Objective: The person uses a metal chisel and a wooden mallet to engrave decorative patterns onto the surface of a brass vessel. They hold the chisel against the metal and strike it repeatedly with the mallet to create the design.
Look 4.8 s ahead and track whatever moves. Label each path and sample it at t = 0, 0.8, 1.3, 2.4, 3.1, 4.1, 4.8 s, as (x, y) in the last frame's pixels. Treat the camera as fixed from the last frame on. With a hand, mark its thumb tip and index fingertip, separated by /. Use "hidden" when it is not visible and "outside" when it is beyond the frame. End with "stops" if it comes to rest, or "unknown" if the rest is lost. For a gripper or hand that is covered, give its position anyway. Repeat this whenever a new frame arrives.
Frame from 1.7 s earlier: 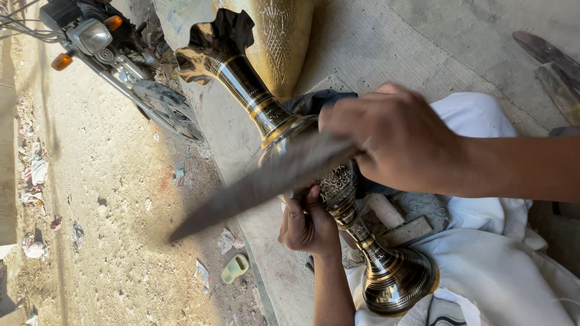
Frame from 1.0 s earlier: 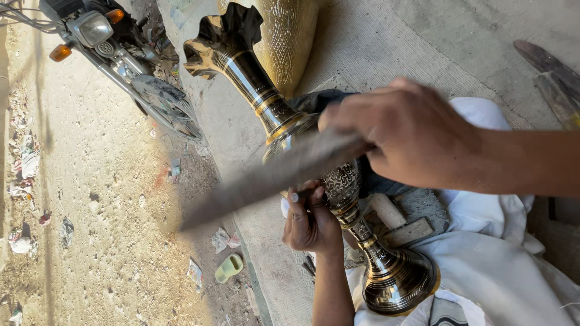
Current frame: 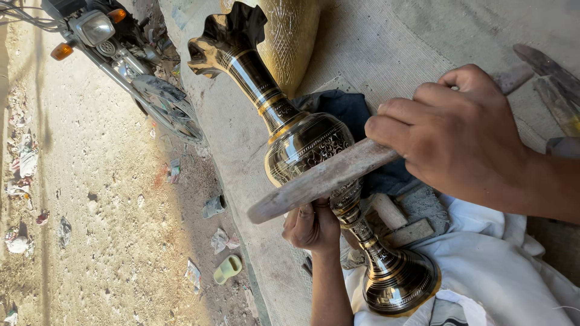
wooden mallet stick: (367, 157) (429, 111) (380, 137) (369, 143) (373, 37) (347, 158) (358, 149)
small metal chisel: (294, 193) (278, 194) (321, 183) hidden (323, 178) hidden hidden
left hand: (313, 192)/(308, 187) (297, 192)/(283, 185) (320, 190)/(310, 175) (325, 188)/(323, 180) (323, 188)/(310, 176) (325, 190)/(314, 178) (324, 192)/(326, 187)
right hand: (401, 135)/(380, 129) (427, 136)/(438, 116) (427, 154)/(411, 123) (408, 120)/(371, 118) (364, 134)/(352, 126) (375, 142)/(355, 134) (396, 138)/(378, 126)

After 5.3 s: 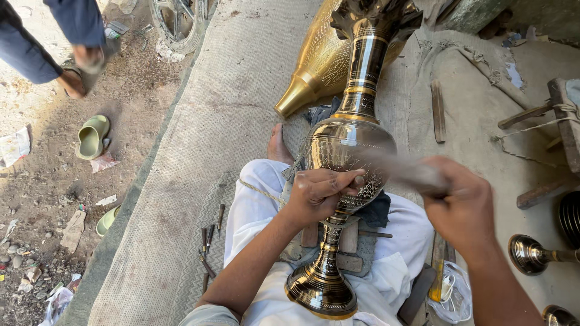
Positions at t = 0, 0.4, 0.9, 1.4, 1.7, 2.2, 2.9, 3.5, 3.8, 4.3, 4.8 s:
wooden mallet stick: (417, 176) (395, 163) (428, 156) (420, 173) (392, 188) (404, 168) (387, 173) (361, 141) (365, 161) (371, 121) (368, 142)
small metal chisel: (358, 182) (354, 180) (357, 181) (359, 182) (355, 181) (349, 178) (334, 178) (321, 178) stops
left hand: (338, 187)/(361, 170) (336, 186)/(357, 170) (334, 187)/(356, 172) (336, 188)/(355, 183) (331, 190)/(348, 188) (339, 183)/(354, 168) (330, 182)/(331, 178) (323, 183)/(326, 169) (326, 182)/(328, 167) (323, 181)/(330, 168) (324, 182)/(333, 167)
right hand: (418, 182)/(421, 163) (442, 184)/(429, 159) (416, 175)/(416, 158) (434, 182)/(431, 162) (430, 197)/(425, 178) (438, 197)/(434, 170) (421, 173)/(415, 161) (409, 172)/(408, 159) (407, 168)/(411, 159) (407, 165)/(409, 152) (412, 164)/(413, 159)

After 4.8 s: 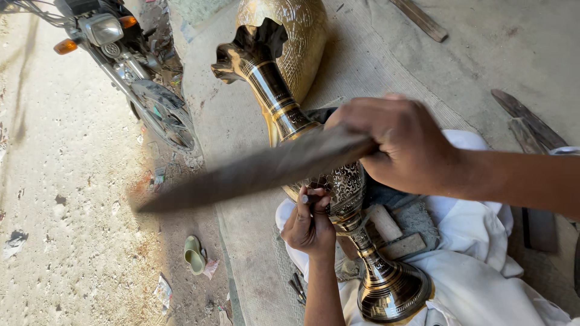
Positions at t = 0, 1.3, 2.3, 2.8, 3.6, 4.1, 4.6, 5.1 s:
wooden mallet stick: (290, 163) (360, 177) (363, 171) (377, 147) (425, 80) (389, 153) (368, 153) (380, 141)
small metal chisel: (308, 198) hidden hidden (313, 193) (332, 192) (332, 189) (333, 186) (333, 183)
left hand: (314, 199)/(302, 188) (316, 202)/(309, 195) (316, 197)/(307, 189) (315, 198)/(309, 181) (325, 202)/(324, 184) (325, 208)/(325, 190) (326, 201)/(321, 181) (324, 204)/(322, 179)
right hand: (345, 144)/(339, 143) (391, 171)/(375, 151) (411, 169)/(391, 146) (421, 166)/(403, 137) (398, 156)/(385, 133) (434, 153)/(409, 136) (387, 152)/(368, 143) (383, 155)/(373, 145)

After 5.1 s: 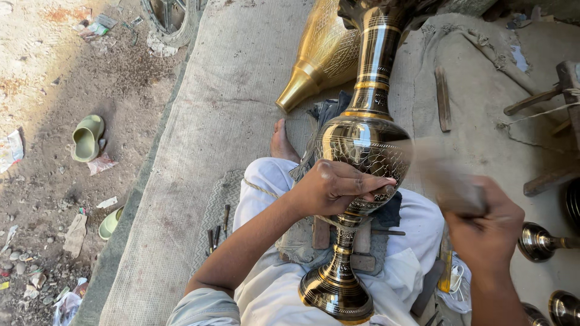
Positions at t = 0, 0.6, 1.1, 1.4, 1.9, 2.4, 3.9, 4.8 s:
wooden mallet stick: (449, 184) (459, 186) (424, 193) (496, 191) (430, 215) (414, 195) (412, 227) (420, 230)
small metal chisel: (389, 188) (389, 188) (389, 188) (389, 187) (378, 183) (367, 178) hidden (371, 192)
left hand: (353, 196)/(391, 179) (359, 197)/(389, 179) (355, 197)/(371, 194) (357, 196)/(389, 183) (343, 193)/(365, 193) (364, 190)/(379, 167) (359, 196)/(387, 191) (357, 196)/(384, 189)
right hand: (436, 195)/(444, 183) (436, 199)/(449, 189) (444, 209)/(447, 197) (449, 205)/(458, 197) (446, 221)/(457, 213) (411, 229)/(436, 213) (427, 251)/(438, 226) (437, 254)/(448, 234)

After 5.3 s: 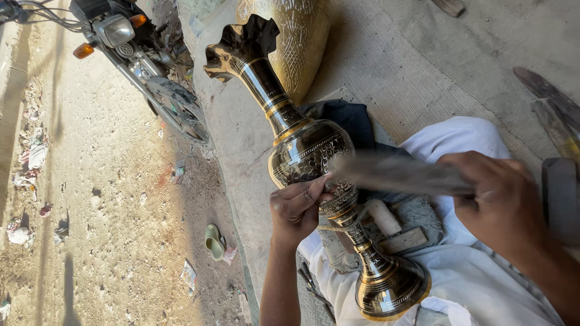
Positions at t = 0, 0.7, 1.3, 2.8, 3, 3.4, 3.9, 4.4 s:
wooden mallet stick: (417, 177) (402, 157) (364, 139) (409, 123) (380, 126) (376, 89) (377, 145) (390, 132)
small metal chisel: (328, 186) (329, 178) (245, 176) (301, 177) (318, 176) (320, 177) (323, 177) (325, 177)
left hand: (324, 191)/(327, 178) (323, 186)/(328, 171) (249, 178)/(237, 169) (318, 186)/(297, 168) (318, 190)/(307, 170) (319, 189)/(308, 172) (323, 190)/(320, 180) (321, 192)/(311, 171)
right hand: (453, 188)/(448, 164) (430, 164)/(421, 141) (372, 176)/(385, 152) (408, 165)/(417, 142) (406, 152)/(406, 129) (365, 140)/(349, 127) (419, 129)/(391, 125) (406, 136)/(388, 127)

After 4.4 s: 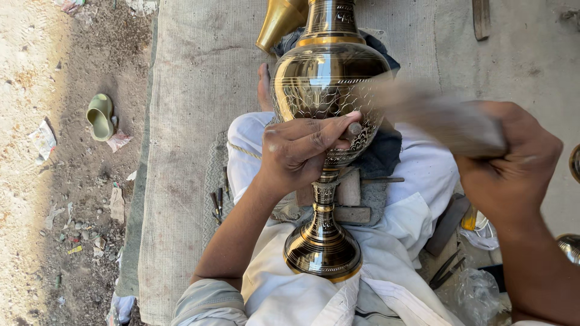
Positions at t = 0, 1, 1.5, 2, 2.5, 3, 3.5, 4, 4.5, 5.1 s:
wooden mallet stick: (449, 122) (438, 135) (446, 128) (437, 93) (520, 40) (460, 36) (408, 64) (422, 98) (393, 135) (398, 144)
small metal chisel: (354, 129) hidden hidden (343, 112) (342, 115) (337, 113) (277, 111) (314, 145) hidden hidden
left hand: (328, 141)/(353, 115) (327, 141)/(357, 124) (324, 140)/(354, 109) (325, 128)/(341, 95) (325, 129)/(334, 103) (317, 133)/(337, 99) (298, 126)/(279, 95) (319, 141)/(320, 129) (294, 143)/(299, 141) (286, 150)/(281, 142)
right hand: (458, 135)/(456, 117) (470, 139)/(476, 139) (475, 144)/(475, 128) (490, 121)/(484, 108) (446, 75)/(451, 53) (424, 100)/(429, 79) (456, 109)/(459, 77) (445, 113)/(444, 72) (422, 123)/(413, 105) (421, 133)/(413, 111)

